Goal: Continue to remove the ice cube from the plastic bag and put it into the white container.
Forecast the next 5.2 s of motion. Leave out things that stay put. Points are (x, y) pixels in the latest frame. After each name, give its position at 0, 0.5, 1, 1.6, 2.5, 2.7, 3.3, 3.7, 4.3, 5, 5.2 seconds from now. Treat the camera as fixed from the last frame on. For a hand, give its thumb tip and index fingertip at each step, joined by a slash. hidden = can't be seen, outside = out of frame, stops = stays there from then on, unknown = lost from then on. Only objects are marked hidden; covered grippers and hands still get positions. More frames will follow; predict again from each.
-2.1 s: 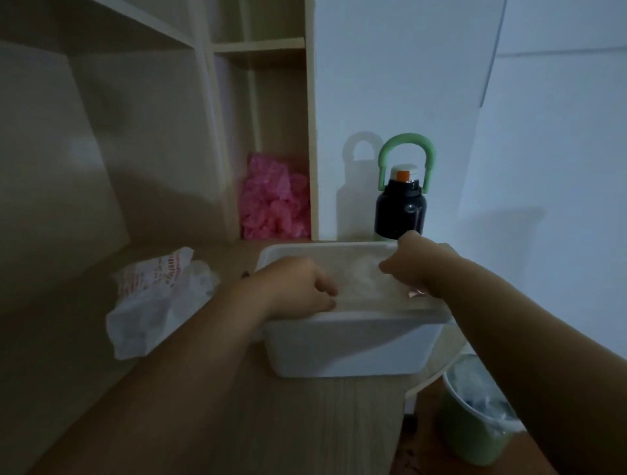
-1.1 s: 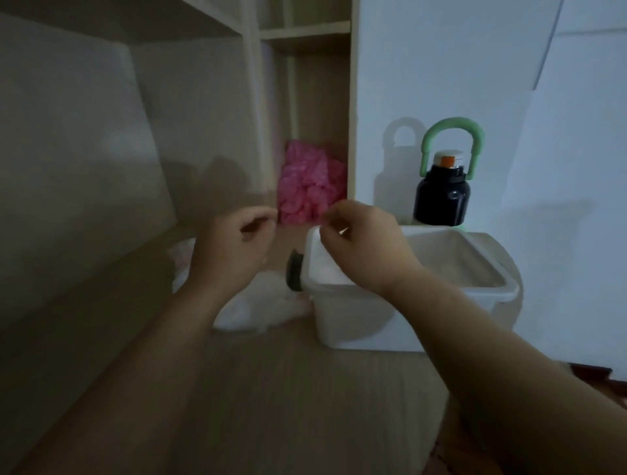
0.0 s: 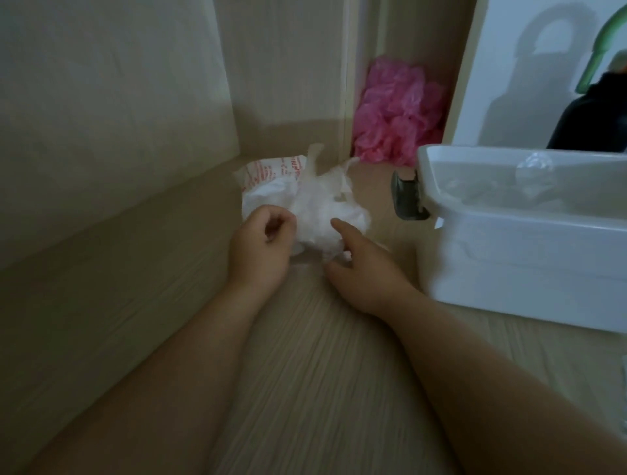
clear plastic glove: (318, 204) (291, 197) (247, 206) (284, 220) (271, 215) (295, 209) (455, 136) (551, 132) (534, 139) (557, 198) (534, 211)
left hand: (292, 218)/(298, 222) (269, 211)/(275, 208) (228, 191)/(237, 191) (223, 162)/(289, 184) (251, 203)/(250, 208) (293, 223)/(291, 203) (427, 56)/(351, 2) (532, 47)/(568, 44) (549, 63)/(552, 47) (530, 215)/(516, 187) (510, 230)/(505, 201)
right hand: (323, 256)/(329, 209) (300, 270)/(309, 250) (310, 256)/(316, 227) (327, 232)/(328, 223) (320, 188)/(318, 183) (361, 157)/(343, 170) outside/(560, 62) outside/(626, 43) (600, 56)/(600, 9) outside (574, 203)/(553, 163)

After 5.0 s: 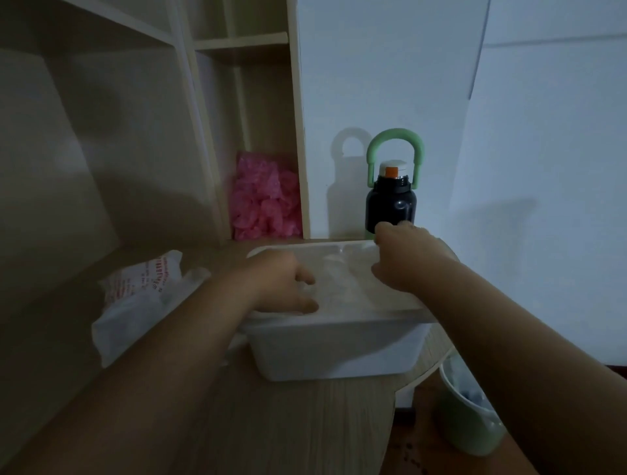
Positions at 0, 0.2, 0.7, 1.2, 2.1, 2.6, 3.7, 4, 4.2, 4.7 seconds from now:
clear plastic glove: (341, 282) (334, 291) (320, 282) stops
clear plastic glove: hidden hidden hidden hidden (179, 319) (132, 331) (139, 348) (142, 355) (137, 356) (118, 337)
left hand: (319, 303)/(319, 275) (315, 312)/(319, 284) (305, 277)/(305, 262) (146, 337)/(150, 311) (151, 335)/(154, 339) (66, 324)/(82, 310) (104, 325)/(149, 314) (150, 348)/(154, 335) (141, 344)/(140, 328) (94, 307)/(86, 299)
right hand: (380, 257)/(375, 239) (346, 288)/(338, 255) (329, 260)/(332, 240) (156, 305)/(155, 285) (180, 367)/(185, 318) (165, 373)/(183, 352) (153, 362)/(159, 378) (160, 368)/(163, 374) (146, 382)/(161, 356) (150, 312)/(139, 308)

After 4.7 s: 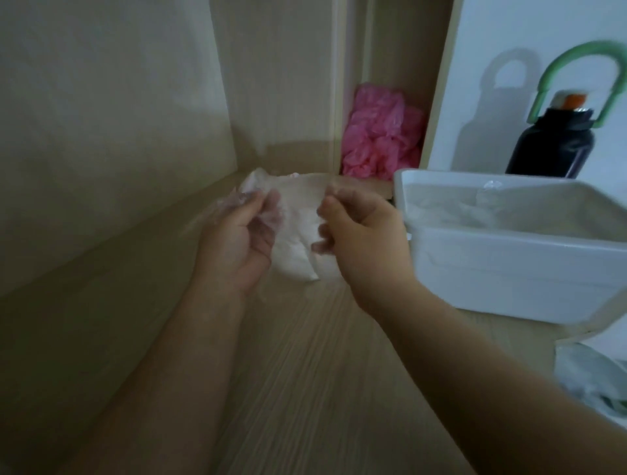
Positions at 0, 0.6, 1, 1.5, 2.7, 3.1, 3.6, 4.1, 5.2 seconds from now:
clear plastic glove: (289, 220) (452, 196) (503, 210) (484, 224) (456, 207) stops
clear plastic glove: hidden hidden hidden hidden (313, 231) (296, 219) (257, 214) (284, 249) (285, 243)
left hand: (267, 192)/(263, 182) (376, 123)/(358, 84) (484, 226)/(482, 203) (464, 211)/(473, 205) (298, 245)/(301, 242) (282, 236)/(286, 239) (255, 207)/(262, 201) (256, 210)/(262, 216) (261, 216)/(261, 216)
right hand: (328, 198)/(317, 193) (504, 170)/(512, 170) (546, 165)/(588, 113) (505, 232)/(503, 204) (328, 261)/(330, 224) (304, 272)/(314, 239) (318, 241)/(321, 230) (310, 242)/(298, 243) (323, 226)/(313, 230)

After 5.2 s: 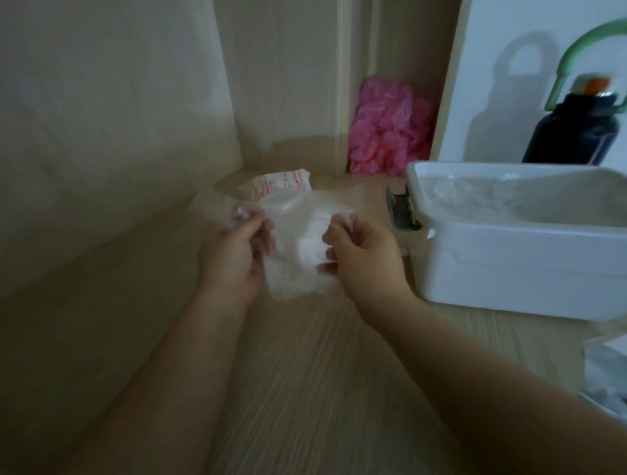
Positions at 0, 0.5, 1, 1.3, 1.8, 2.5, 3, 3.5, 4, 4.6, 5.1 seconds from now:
clear plastic glove: (292, 240) (397, 124) (525, 197) (509, 204) (487, 201) stops
clear plastic glove: hidden hidden hidden hidden hidden (332, 236) (332, 236) (291, 213) (269, 212) (294, 226) (325, 173)
left hand: (267, 212)/(267, 212) (371, 140)/(375, 135) (508, 177)/(509, 152) (508, 227)/(494, 206) (489, 158)/(508, 150) (335, 269)/(330, 243) (309, 244)/(312, 245) (242, 211)/(242, 209) (259, 200)/(273, 201) (273, 199)/(285, 207) (297, 120)/(306, 152)
right hand: (331, 221)/(321, 225) (483, 114)/(476, 139) (581, 184)/(594, 186) (532, 199)/(528, 178) (527, 187)/(518, 161) (356, 256)/(348, 225) (352, 248)/(354, 216) (313, 267)/(318, 247) (315, 245)/(335, 214) (332, 229)/(328, 230) (385, 127)/(400, 115)

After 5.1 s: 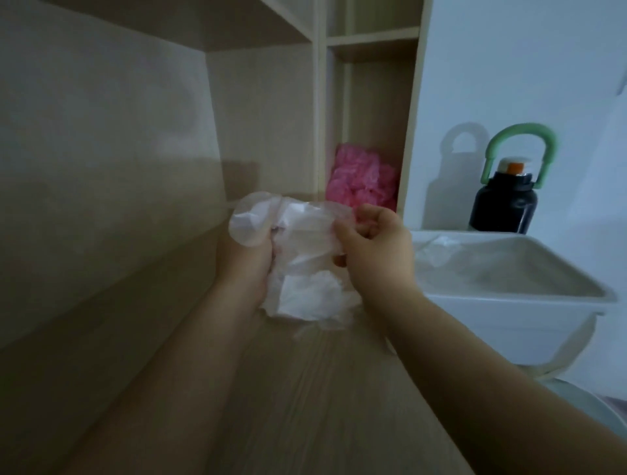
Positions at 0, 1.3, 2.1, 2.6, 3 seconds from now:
clear plastic glove: (299, 245) (455, 275) (438, 264) stops
left hand: (277, 200)/(284, 224) (443, 293)/(437, 274) (292, 261)/(299, 250) (306, 305)/(299, 297) (311, 310)/(306, 291)
right hand: (345, 212)/(357, 200) (474, 298)/(464, 278) (315, 255)/(306, 233) (326, 311)/(326, 277) (323, 315)/(318, 280)

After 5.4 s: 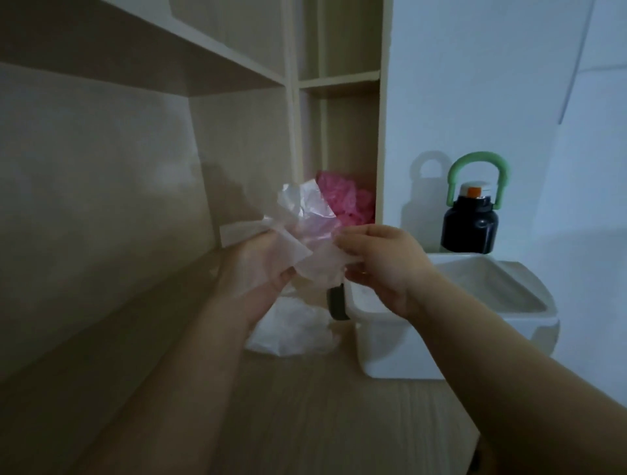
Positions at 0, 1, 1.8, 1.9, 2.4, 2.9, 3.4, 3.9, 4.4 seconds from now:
clear plastic glove: (299, 240) (394, 259) (443, 289) (438, 286) (416, 296) (393, 291) stops
left hand: (297, 244)/(297, 235) (366, 230)/(376, 238) (427, 294)/(416, 284) (411, 305)/(411, 292) (391, 313)/(386, 308) (357, 254)/(357, 252) (288, 344)/(287, 327) (277, 343)/(281, 338) (281, 348)/(284, 346)
right hand: (334, 243)/(329, 243) (412, 234)/(440, 228) (481, 276)/(481, 254) (482, 267)/(477, 246) (447, 320)/(437, 309) (380, 250)/(383, 252) (296, 335)/(295, 309) (303, 356)/(308, 322) (311, 344)/(307, 338)

